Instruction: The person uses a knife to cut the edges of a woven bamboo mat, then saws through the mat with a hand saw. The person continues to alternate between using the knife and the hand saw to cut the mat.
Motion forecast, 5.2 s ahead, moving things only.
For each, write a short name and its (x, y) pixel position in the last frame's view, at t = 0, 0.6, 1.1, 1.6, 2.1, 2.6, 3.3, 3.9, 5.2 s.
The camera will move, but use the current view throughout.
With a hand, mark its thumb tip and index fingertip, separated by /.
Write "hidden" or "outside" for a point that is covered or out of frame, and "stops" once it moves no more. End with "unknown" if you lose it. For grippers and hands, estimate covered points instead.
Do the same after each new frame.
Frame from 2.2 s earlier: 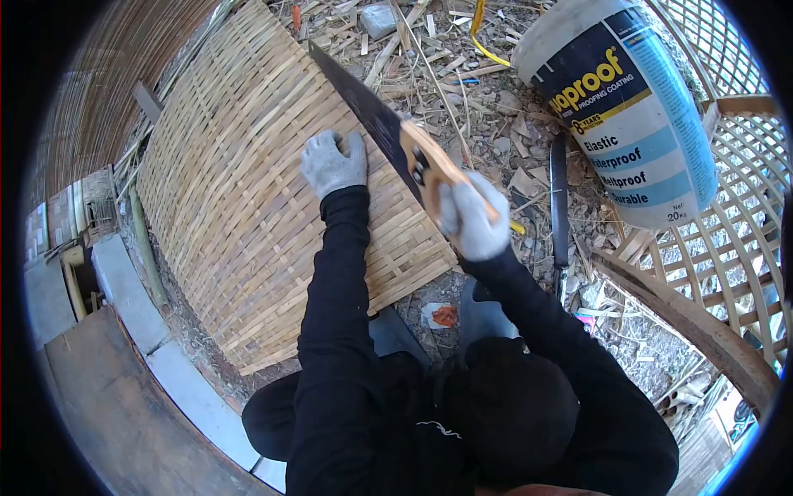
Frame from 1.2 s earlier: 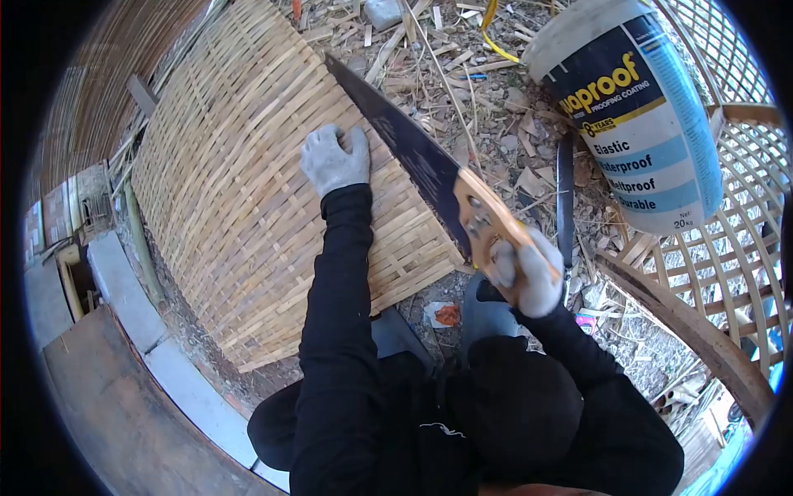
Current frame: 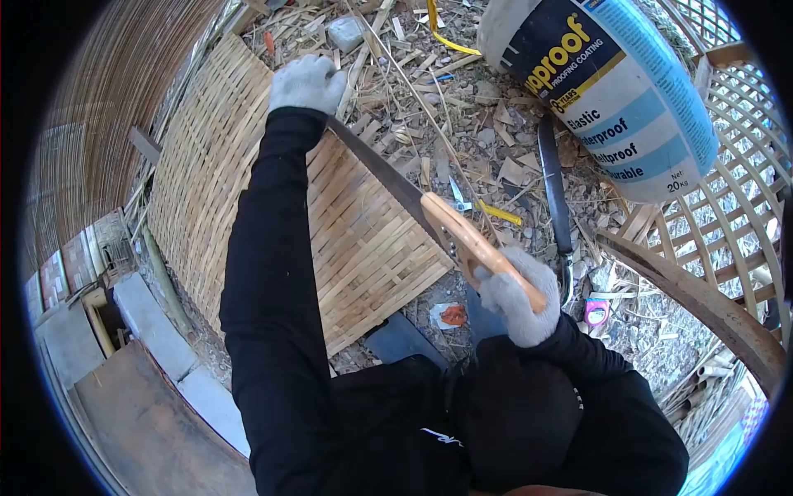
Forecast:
hand saw with wooden handle: (419, 207) (429, 212) (431, 208) (402, 166) (411, 181) (450, 219) (453, 225) (400, 177) (437, 207)
left hand: (345, 70)/(331, 74) (364, 124)/(361, 119) (366, 125)/(363, 121) (366, 126)/(363, 121) (369, 130)/(367, 124) (372, 128)/(369, 127) (368, 130)/(365, 127) (379, 134)/(373, 130) (371, 137)/(369, 129)
right hand: (495, 276)/(481, 271) (477, 297)/(478, 276) (492, 279)/(482, 270) (437, 220)/(440, 215) (462, 245)/(455, 235) (516, 282)/(503, 278) (527, 292)/(510, 282) (439, 234)/(436, 222) (500, 281)/(487, 273)

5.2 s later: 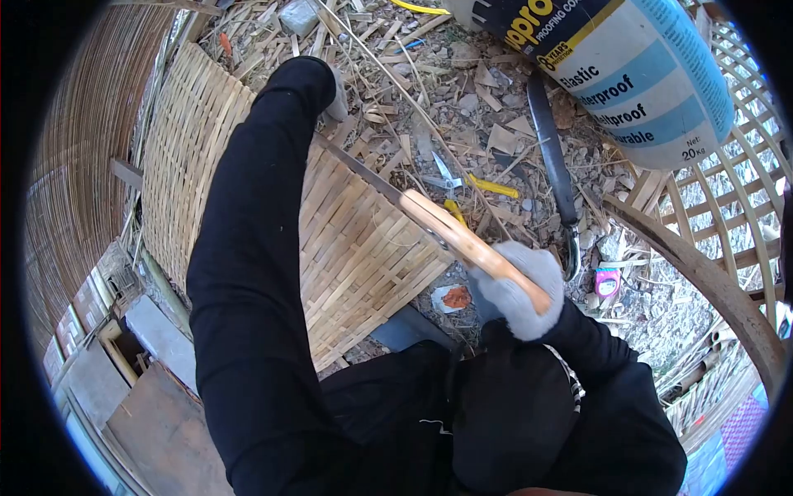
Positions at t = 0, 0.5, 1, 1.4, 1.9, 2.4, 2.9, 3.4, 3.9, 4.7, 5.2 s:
hand saw with wooden handle: (411, 205) (425, 222) (360, 180) (447, 239) (360, 171) (390, 193) (414, 208) (340, 151) (422, 216) (388, 192) (395, 203)
right hand: (491, 287)/(478, 272) (510, 314)/(503, 294) (403, 241)/(408, 228) (535, 327)/(522, 309) (407, 227)/(405, 212) (454, 264)/(454, 256) (492, 287)/(483, 274) (367, 188)/(372, 184) (507, 302)/(498, 286) (470, 265)/(461, 255) (470, 296)/(469, 272)

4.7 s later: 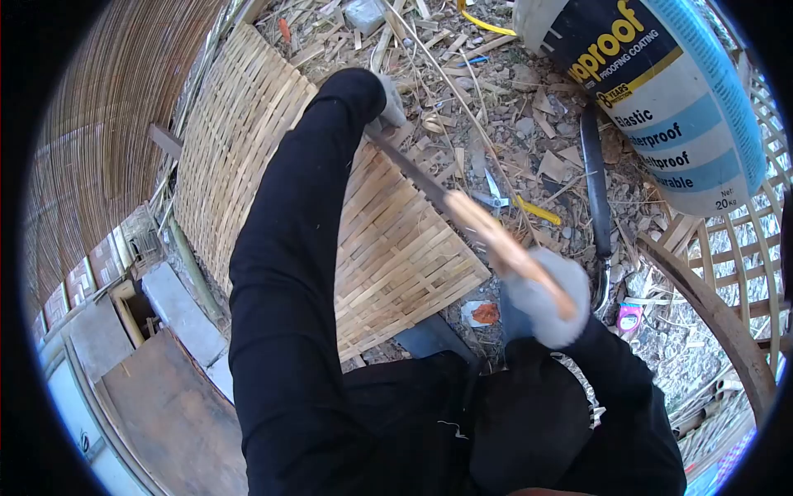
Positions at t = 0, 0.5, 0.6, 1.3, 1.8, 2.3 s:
hand saw with wooden handle: (449, 203) (455, 215) (486, 234) (591, 213) (534, 160) (522, 157)
left hand: (403, 124)/(396, 122) (404, 126)/(401, 124) (405, 123)/(403, 121) (361, 94)/(376, 120) (362, 156)/(357, 135) (360, 173)/(348, 154)
right hand: (519, 284)/(510, 274) (514, 313)/(515, 291) (574, 336)/(567, 317) (680, 334)/(661, 299) (629, 216)/(594, 205) (597, 276)/(598, 252)

